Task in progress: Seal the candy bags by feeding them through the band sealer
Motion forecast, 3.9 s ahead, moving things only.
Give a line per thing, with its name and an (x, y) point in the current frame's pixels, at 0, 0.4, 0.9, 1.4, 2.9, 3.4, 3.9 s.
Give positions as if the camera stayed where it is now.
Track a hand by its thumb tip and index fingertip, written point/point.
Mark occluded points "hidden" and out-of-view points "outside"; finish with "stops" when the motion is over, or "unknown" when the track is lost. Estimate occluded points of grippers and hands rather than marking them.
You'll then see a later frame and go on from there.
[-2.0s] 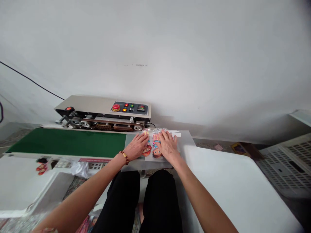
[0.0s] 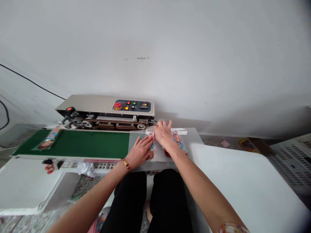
blue cartoon candy bag: (151, 147) (143, 145) (141, 148) (152, 147) (64, 137) hidden hidden
left hand: (150, 151)/(155, 141) (145, 137)/(144, 128) (150, 135)/(145, 137) (150, 146)/(153, 137) unknown
right hand: (158, 128)/(155, 131) (156, 127)/(153, 130) (152, 131)/(150, 132) (157, 128)/(154, 130) (165, 184)/(160, 186) (168, 181)/(163, 184) (177, 156)/(173, 149)

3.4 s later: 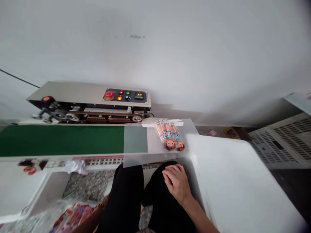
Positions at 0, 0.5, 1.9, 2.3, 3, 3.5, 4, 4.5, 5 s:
blue cartoon candy bag: hidden hidden (147, 136) (129, 135) (57, 135) (57, 135) hidden hidden hidden
blue cartoon candy bag: hidden hidden hidden (152, 135) (125, 135) (77, 134) (77, 134) hidden hidden
blue cartoon candy bag: hidden hidden hidden hidden (152, 136) (143, 136) (94, 134) (94, 134) hidden
blue cartoon candy bag: hidden hidden hidden hidden hidden hidden (147, 136) (147, 135) (112, 135)
blue cartoon candy bag: hidden hidden hidden hidden hidden hidden (166, 135) (162, 134) (148, 135)
right hand: (166, 171)/(162, 174) (176, 147)/(172, 141) (148, 133)/(145, 127) (149, 134)/(147, 127) (149, 134)/(147, 127) (165, 136)/(161, 127) (151, 134)/(148, 127) (162, 135)/(160, 128) (148, 134)/(149, 126)

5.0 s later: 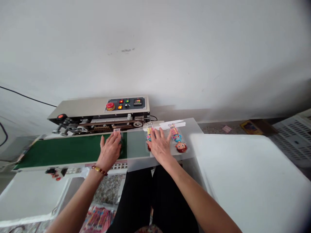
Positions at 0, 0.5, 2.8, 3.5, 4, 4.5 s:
blue cartoon candy bag: (117, 142) (76, 145) hidden hidden hidden hidden
blue cartoon candy bag: (150, 139) (135, 141) hidden hidden hidden hidden
bunch of pink candy bags: hidden hidden (87, 219) (81, 214) (73, 206) (150, 148)
left hand: (123, 142)/(126, 136) (133, 142)/(136, 134) (96, 208)/(94, 214) unknown
right hand: (150, 139)/(150, 130) (169, 138)/(168, 129) unknown

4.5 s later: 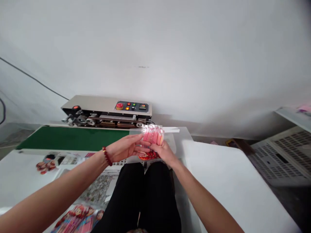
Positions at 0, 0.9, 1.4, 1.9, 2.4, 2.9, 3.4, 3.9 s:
bunch of pink candy bags: (152, 142) (159, 142) (159, 142) (157, 143) (159, 144) stops
pink cartoon candy bag: hidden (168, 143) (179, 140) stops
pink cartoon candy bag: hidden hidden (149, 139) (147, 140) (114, 137) (114, 137) (114, 137) hidden
pink cartoon candy bag: hidden hidden hidden hidden (147, 139) (130, 138) (94, 135) (94, 135)
pink cartoon candy bag: hidden hidden hidden hidden hidden (148, 140) (146, 139) (138, 139)
left hand: (144, 134)/(148, 140) (152, 141)/(152, 136) (149, 141)/(150, 136) (146, 141)/(148, 134) (142, 139)/(145, 134) (130, 139)/(133, 131) (147, 142)/(151, 135) (138, 141)/(141, 134)
right hand: (149, 145)/(145, 141) (164, 134)/(168, 132) (175, 134)/(178, 131) (153, 137)/(151, 133) (149, 138)/(146, 133) (149, 138)/(147, 133) (157, 138)/(154, 136) (158, 140)/(154, 137)

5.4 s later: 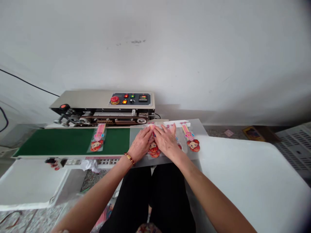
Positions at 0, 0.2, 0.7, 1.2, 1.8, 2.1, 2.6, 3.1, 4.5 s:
pink cartoon candy bag: (154, 142) (154, 142) (154, 142) (150, 139) (115, 137) (115, 137) (115, 137) hidden hidden
pink cartoon candy bag: hidden hidden (162, 142) (158, 141) (156, 140) (156, 140) (154, 139) (123, 137) hidden
pink cartoon candy bag: hidden hidden hidden hidden (168, 143) (168, 143) (167, 143) (157, 142) (122, 137)
pink cartoon candy bag: hidden hidden hidden hidden (177, 148) (177, 148) (177, 147) (164, 145) (157, 141)
left hand: (151, 139)/(153, 129) (152, 142)/(153, 131) (150, 141)/(153, 133) (151, 139)/(154, 132) (149, 142)/(153, 135) (154, 144)/(157, 134) (153, 142)/(155, 133) (129, 139)/(132, 134) (129, 138)/(133, 133)
right hand: (157, 135)/(152, 130) (161, 136)/(156, 131) (162, 137)/(155, 133) (162, 138)/(157, 134) (163, 127)/(156, 126) (161, 125)/(155, 127) (170, 129)/(164, 127) (160, 135)/(156, 129) (162, 135)/(155, 131)

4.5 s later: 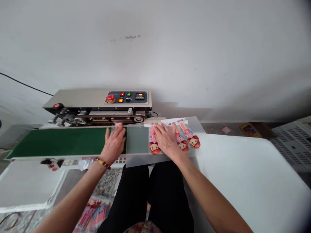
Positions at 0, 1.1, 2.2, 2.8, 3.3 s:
pink cartoon candy bag: (190, 135) (190, 135) (191, 136) (158, 136) (157, 138)
pink cartoon candy bag: (155, 140) (152, 137) (79, 137) hidden hidden
pink cartoon candy bag: (180, 138) (180, 138) (149, 135) (106, 137) (106, 137)
left hand: (127, 137)/(131, 131) (151, 143)/(155, 135) (148, 141)/(152, 134) (139, 139)/(144, 133) (153, 141)/(158, 132)
right hand: (160, 134)/(153, 129) (162, 125)/(154, 122) (177, 137)/(173, 132) (158, 139)/(155, 133) (160, 127)/(156, 125)

